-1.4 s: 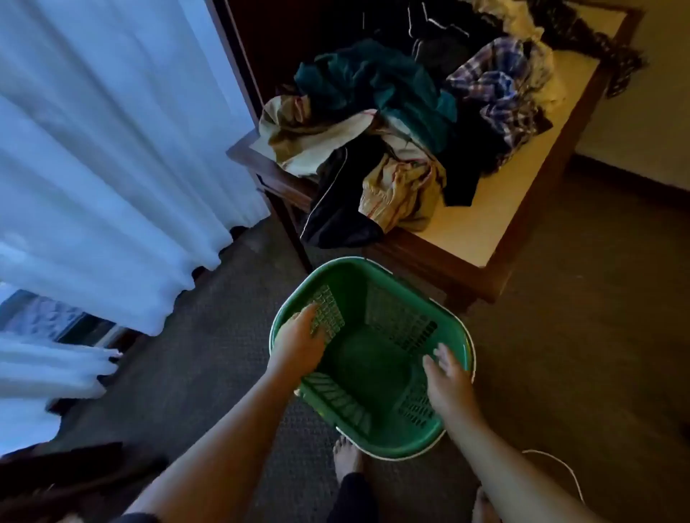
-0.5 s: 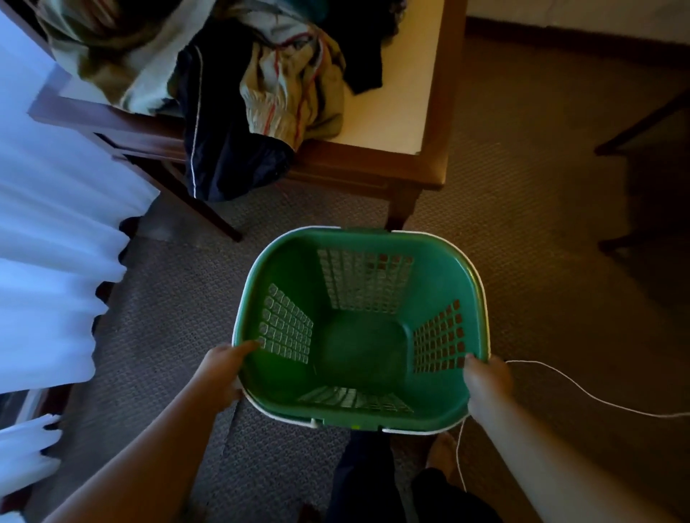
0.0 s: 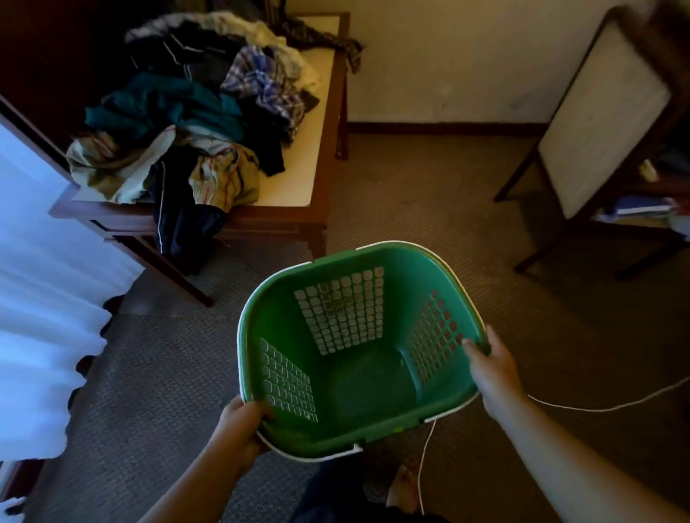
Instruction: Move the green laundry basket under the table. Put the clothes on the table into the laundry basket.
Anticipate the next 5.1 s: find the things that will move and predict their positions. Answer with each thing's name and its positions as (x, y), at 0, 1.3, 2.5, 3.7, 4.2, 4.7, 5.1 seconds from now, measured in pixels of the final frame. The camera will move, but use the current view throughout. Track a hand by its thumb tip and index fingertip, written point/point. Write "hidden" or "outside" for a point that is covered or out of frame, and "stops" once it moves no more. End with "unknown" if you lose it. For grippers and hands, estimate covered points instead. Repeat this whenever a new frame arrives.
green laundry basket: (358, 352) (436, 151) (382, 212) (391, 203) stops
teal garment: (172, 105) (172, 105) (172, 105) (172, 105) (172, 105) (172, 105) (153, 84)
left hand: (272, 424)/(264, 401) (421, 199)/(405, 196) (395, 261)/(377, 265) (395, 141)/(365, 140) (321, 94)/(285, 91) (221, 134)/(189, 128) (192, 139)/(171, 141)
right hand: (464, 343)/(484, 327) (477, 150)/(477, 159) (422, 198)/(420, 202) (408, 123)/(382, 114) (323, 77)/(298, 72) (207, 116)/(194, 100) (193, 89)/(193, 91)

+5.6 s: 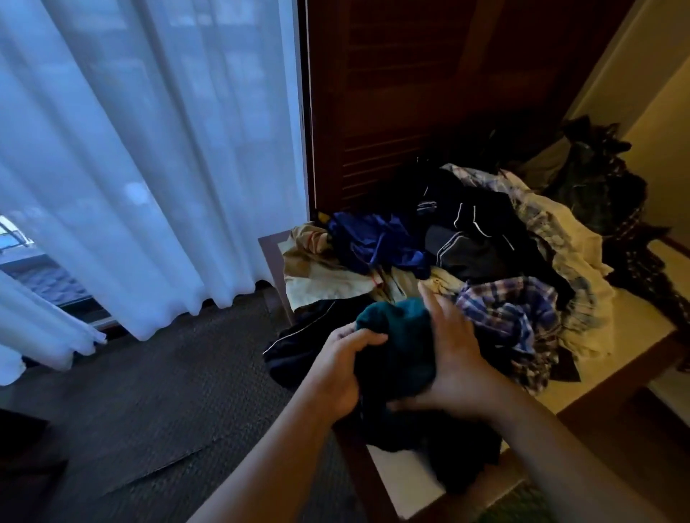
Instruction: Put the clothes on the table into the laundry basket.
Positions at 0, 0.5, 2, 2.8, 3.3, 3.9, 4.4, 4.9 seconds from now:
teal garment: (396, 350) (437, 367) outside outside outside hidden hidden hidden
royal blue garment: (377, 242) (377, 242) (469, 460) outside outside outside stops
purple plaid shirt: (515, 321) (515, 321) (515, 321) (515, 321) (515, 321) (515, 321) (507, 338) (629, 369)
left hand: (389, 345)/(395, 330) (379, 262)/(379, 257) outside outside outside (664, 493)/(608, 459) (545, 348)/(492, 316) (625, 359)/(618, 339)
right hand: (387, 409)/(408, 287) (426, 382)/(442, 349) outside/(633, 513) outside outside (677, 456)/(634, 395) (531, 312)/(497, 293) (517, 345)/(477, 340)

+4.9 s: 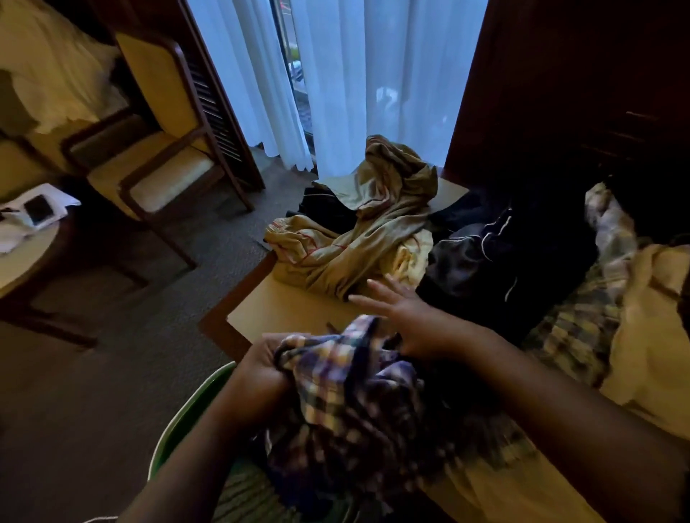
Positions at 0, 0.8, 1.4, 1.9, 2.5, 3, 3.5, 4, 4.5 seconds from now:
purple plaid shirt: (345, 399) (325, 370) (324, 375) (278, 382) (240, 436) (223, 430) (267, 441) (295, 437) (306, 459)
yellow printed garment: (410, 259) (403, 273) (374, 322) (272, 411) outside (228, 518) outside hidden hidden
left hand: (334, 370)/(347, 352) (311, 379)/(329, 341) (317, 376)/(321, 349) (216, 420)/(220, 396) outside/(142, 468) outside/(113, 479) outside/(155, 500) outside/(178, 467) outside/(356, 474)
right hand: (384, 349)/(353, 298) (398, 298)/(407, 268) (369, 392)/(367, 348) (259, 447)/(281, 404) outside outside/(256, 495) outside/(260, 521) outside/(254, 508) outside/(382, 500)

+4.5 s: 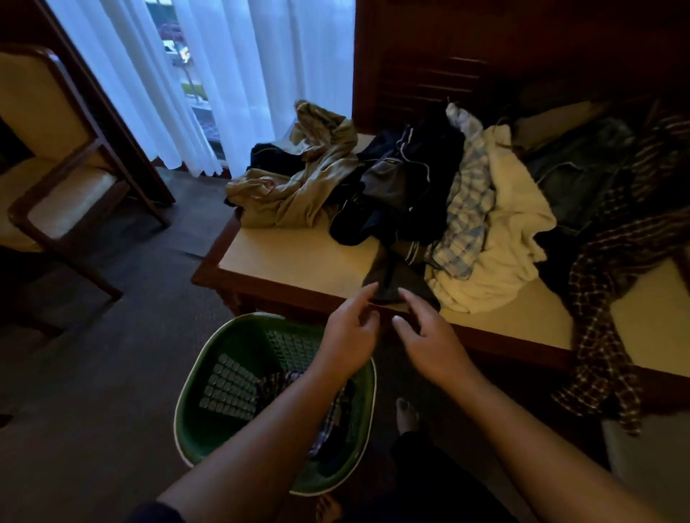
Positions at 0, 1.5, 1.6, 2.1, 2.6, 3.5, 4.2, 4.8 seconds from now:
light blue checked shirt: (466, 199) (414, 255) (422, 256) (383, 328) (394, 342) (258, 455) (244, 405) (249, 376)
cream garment: (507, 232) (481, 258) (483, 254) (466, 265) (452, 364) (367, 420) (329, 417) (313, 417)
left hand: (375, 313)/(376, 281) (499, 172)/(489, 139) (500, 184)/(482, 133) (446, 266)/(432, 269) (471, 304)/(441, 261) (253, 469)/(247, 461) (233, 399)/(203, 395) (225, 374)/(205, 361)
right hand: (394, 315)/(398, 286) (511, 190)/(496, 176) (523, 177)/(499, 184) (490, 262)/(506, 224) (466, 341)/(467, 276) (356, 445)/(342, 387) (312, 436)/(301, 383) (309, 404)/(300, 362)

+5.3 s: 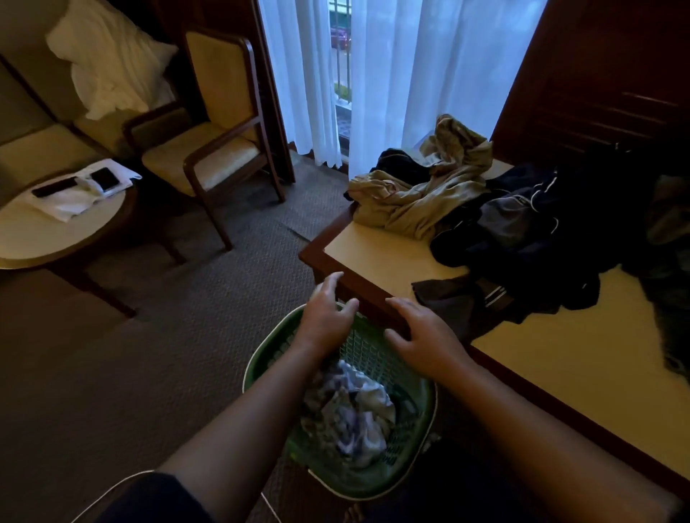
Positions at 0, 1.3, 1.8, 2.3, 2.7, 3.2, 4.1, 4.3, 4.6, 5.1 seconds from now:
khaki garment with red stripes: (426, 185) (431, 194) (414, 240) (399, 267) (355, 310) (316, 394) (374, 368) stops
black track pants with white piping: (401, 167) (401, 167) (401, 167) (401, 167) (401, 167) (401, 167) (401, 167) (401, 167) (376, 252) (425, 275)
left hand: (357, 300)/(342, 272) (408, 214)/(411, 210) (376, 225)/(379, 219) (339, 282)/(352, 267) (288, 305)/(293, 284) (266, 362)/(292, 353) (401, 258)/(392, 241) (419, 247)/(402, 208) (382, 249)/(394, 245) (420, 264)/(419, 244)
right hand: (385, 329)/(387, 294) (429, 176)/(438, 184) (414, 190)/(422, 187) (397, 203)/(394, 198) (395, 263)/(376, 229) (342, 399)/(324, 346) (416, 261)/(418, 239) (438, 233)/(437, 214) (447, 231)/(445, 208) (467, 212)/(459, 214)

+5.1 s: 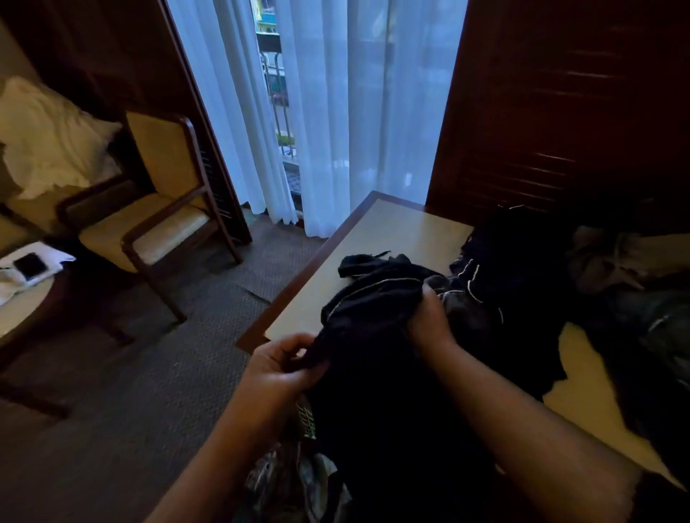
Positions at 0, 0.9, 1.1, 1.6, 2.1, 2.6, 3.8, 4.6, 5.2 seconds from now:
black track pants with white piping: (367, 356) (339, 409) (361, 393) (371, 364) (355, 382) (330, 338) outside (322, 466) (258, 473)
black and grey track jacket: (491, 307) (468, 344) (470, 339) (460, 323) (453, 323) (454, 317) (439, 382) (448, 368) (363, 398)
left hand: (339, 373)/(336, 350) (305, 370)/(308, 371) (336, 347)/(320, 330) (445, 359)/(392, 311) (401, 358)/(387, 323) (346, 339)/(328, 309) outside/(253, 479) (306, 498)/(296, 440) (252, 493)/(223, 454)
right hand: (393, 294)/(386, 296) (430, 373)/(434, 325) (458, 334)/(455, 335) (498, 302)/(512, 289) (482, 348)/(490, 292) (461, 284)/(462, 276) outside (435, 464)/(452, 394) outside

